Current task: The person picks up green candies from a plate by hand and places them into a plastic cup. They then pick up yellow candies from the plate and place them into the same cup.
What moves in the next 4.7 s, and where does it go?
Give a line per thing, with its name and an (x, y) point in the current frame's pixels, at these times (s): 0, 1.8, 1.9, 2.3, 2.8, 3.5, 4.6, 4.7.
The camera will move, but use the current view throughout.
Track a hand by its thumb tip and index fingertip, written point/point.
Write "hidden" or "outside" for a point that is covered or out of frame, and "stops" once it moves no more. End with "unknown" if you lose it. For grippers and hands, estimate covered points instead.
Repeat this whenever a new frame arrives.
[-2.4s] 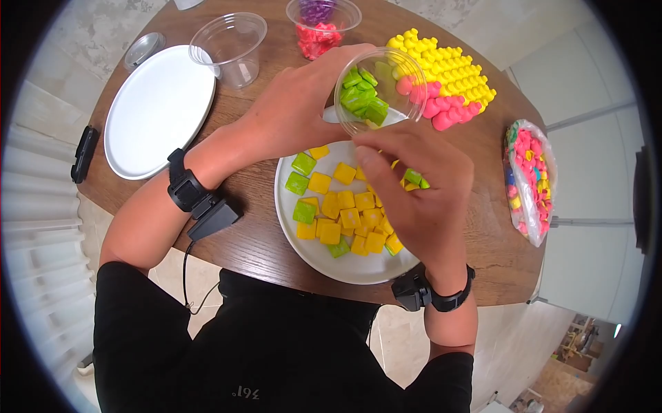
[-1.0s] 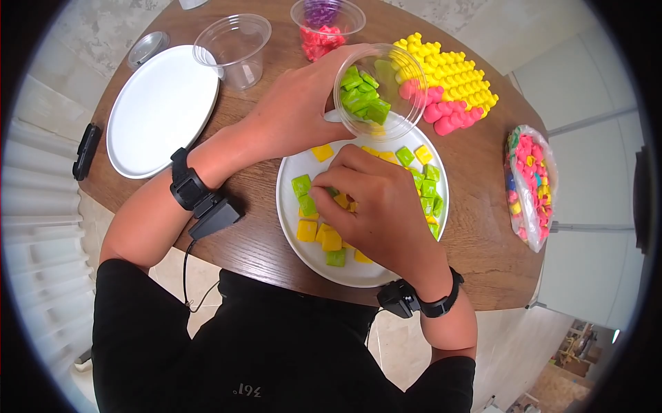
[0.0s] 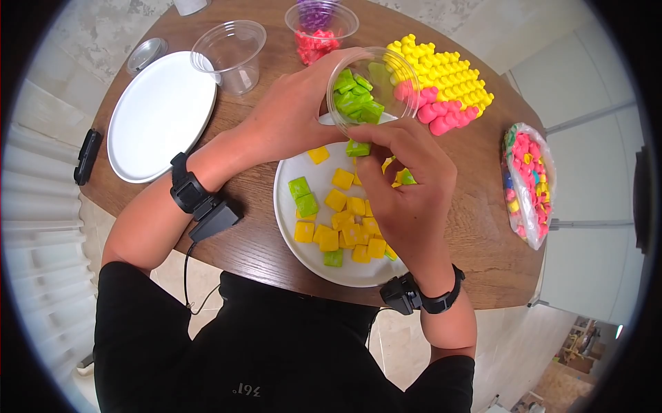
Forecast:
green square candy: (358, 149) hidden (353, 140) (352, 141) (349, 144) (303, 165) (304, 159) (304, 158)
left hand: (353, 127)/(370, 53) (349, 129)/(370, 57) (349, 129)/(369, 57) (346, 128)/(373, 58) (349, 125)/(373, 62) (352, 132)/(375, 65) (347, 123)/(362, 49) (346, 122)/(357, 46)

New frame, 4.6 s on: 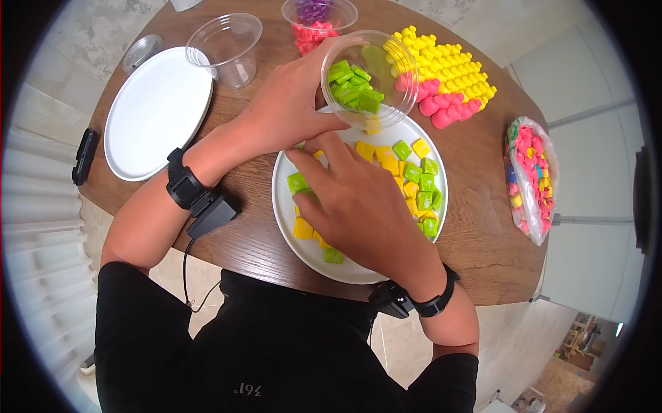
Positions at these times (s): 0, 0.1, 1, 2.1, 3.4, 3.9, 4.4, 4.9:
clear plastic cup with green candies: (367, 81) (365, 79) (365, 79) (346, 82) (361, 81) stops
green square candy: (303, 153) (303, 152) (337, 189) hidden hidden hidden hidden hidden
green square candy: (297, 183) (297, 183) (331, 196) hidden (341, 182) (337, 186) (358, 115) (369, 94)
left hand: (347, 116)/(361, 40) (346, 115)/(357, 37) (348, 116)/(359, 39) (347, 117)/(354, 51) (350, 118)/(357, 42) (351, 117)/(352, 41) stops
right hand: (305, 195)/(296, 160) (302, 195)/(297, 158) (324, 197)/(331, 188) (361, 142)/(362, 125) (343, 185)/(348, 171) (333, 190)/(345, 181) (369, 139)/(368, 126) (365, 147)/(371, 104)

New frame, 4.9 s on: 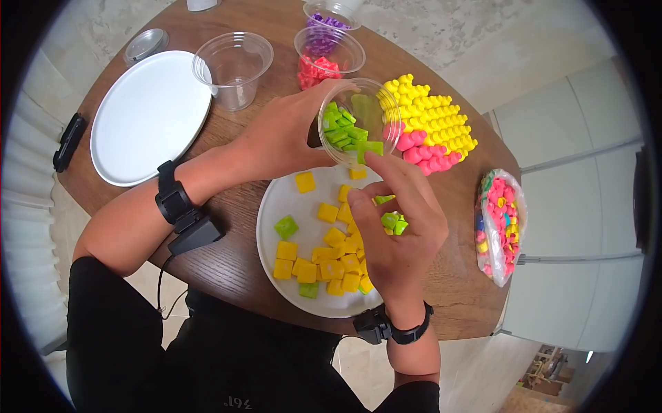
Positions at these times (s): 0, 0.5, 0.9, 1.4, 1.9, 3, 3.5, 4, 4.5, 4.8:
green square candy: (370, 152) (356, 154) (355, 154) (352, 160) hidden hidden hidden hidden hidden hidden
green square candy: (286, 227) (286, 227) (286, 227) (286, 227) (286, 227) (347, 181) (356, 166) (349, 166) stops
left hand: (341, 157)/(354, 86) (341, 152)/(342, 88) (338, 155)/(347, 84) (341, 159)/(357, 95) (342, 161)/(354, 92) (343, 159)/(354, 93) (334, 161)/(353, 93) (331, 160)/(353, 94) (328, 159)/(354, 93) (337, 159)/(354, 94)
right hand: (354, 196)/(367, 158) (343, 193)/(351, 154) (341, 194)/(352, 155) (341, 196)/(349, 162) (329, 214)/(331, 194) (349, 191)/(354, 182) (353, 189)/(361, 164) (341, 192)/(352, 161) (341, 192)/(350, 161) (336, 197)/(349, 160)

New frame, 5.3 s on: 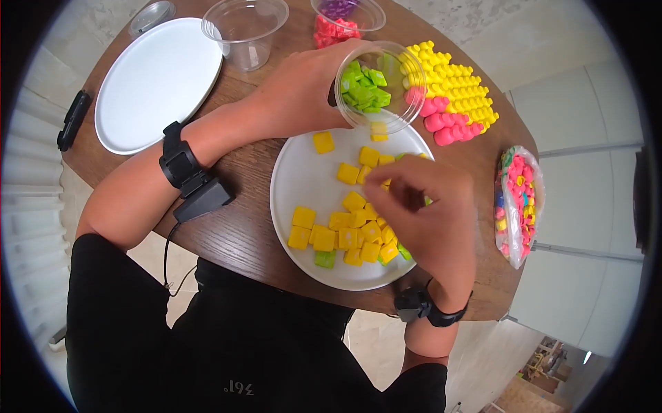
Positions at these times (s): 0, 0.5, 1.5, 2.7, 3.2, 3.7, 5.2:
green square candy: (325, 259) (329, 252) hidden (384, 137) (386, 121) (386, 120) (373, 115)
right hand: (383, 183)/(386, 175) (341, 254)/(335, 250) (376, 158)/(380, 153) (380, 148)/(386, 130) (376, 147)/(391, 115) (372, 150)/(389, 114) (363, 157)/(380, 119)

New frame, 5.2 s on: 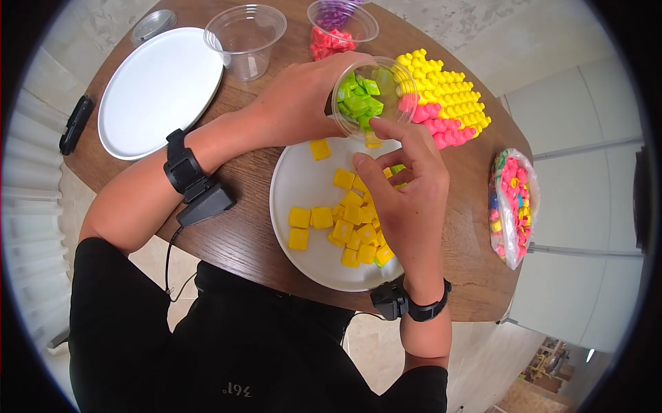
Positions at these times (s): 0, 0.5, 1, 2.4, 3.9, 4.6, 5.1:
clear plastic cup with green candies: (372, 99) (372, 99) hidden (372, 94) (345, 87) (344, 88) (377, 105)
green square candy: hidden hidden hidden (416, 173) (401, 148) (408, 138) (447, 146)
right hand: (358, 163)/(373, 126) (357, 163)/(371, 128) (357, 163)/(369, 131) (473, 142)/(467, 147) (405, 157)/(411, 148) (411, 153)/(413, 146) (442, 154)/(451, 142)

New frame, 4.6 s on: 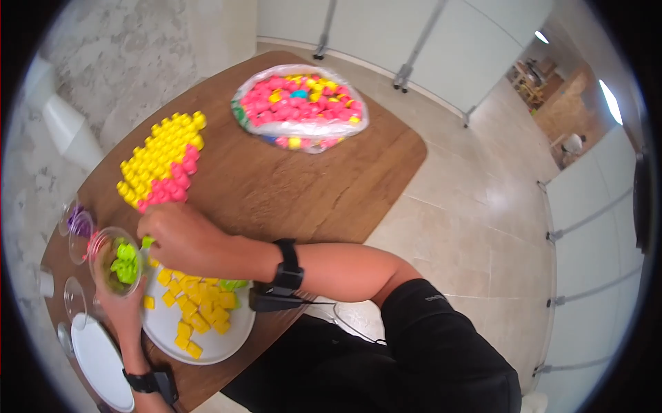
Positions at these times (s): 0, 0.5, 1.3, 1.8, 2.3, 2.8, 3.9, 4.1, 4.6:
clear plastic cup with green candies: (118, 262) (124, 255) (133, 262) stops
green square candy: (148, 242) (141, 231) (130, 263) (130, 268) (132, 269) (133, 266) hidden hidden hidden
left hand: (137, 277)/(106, 244) (144, 271)/(105, 242) (155, 284)/(115, 248) stops
right hand: (156, 246)/(154, 240) (150, 232)/(141, 223) (139, 266)/(128, 256) (139, 271)/(129, 262) (141, 274)/(131, 264) (143, 269)/(132, 260) (142, 244)/(138, 239) (178, 236)/(182, 230) (194, 260)/(189, 247)

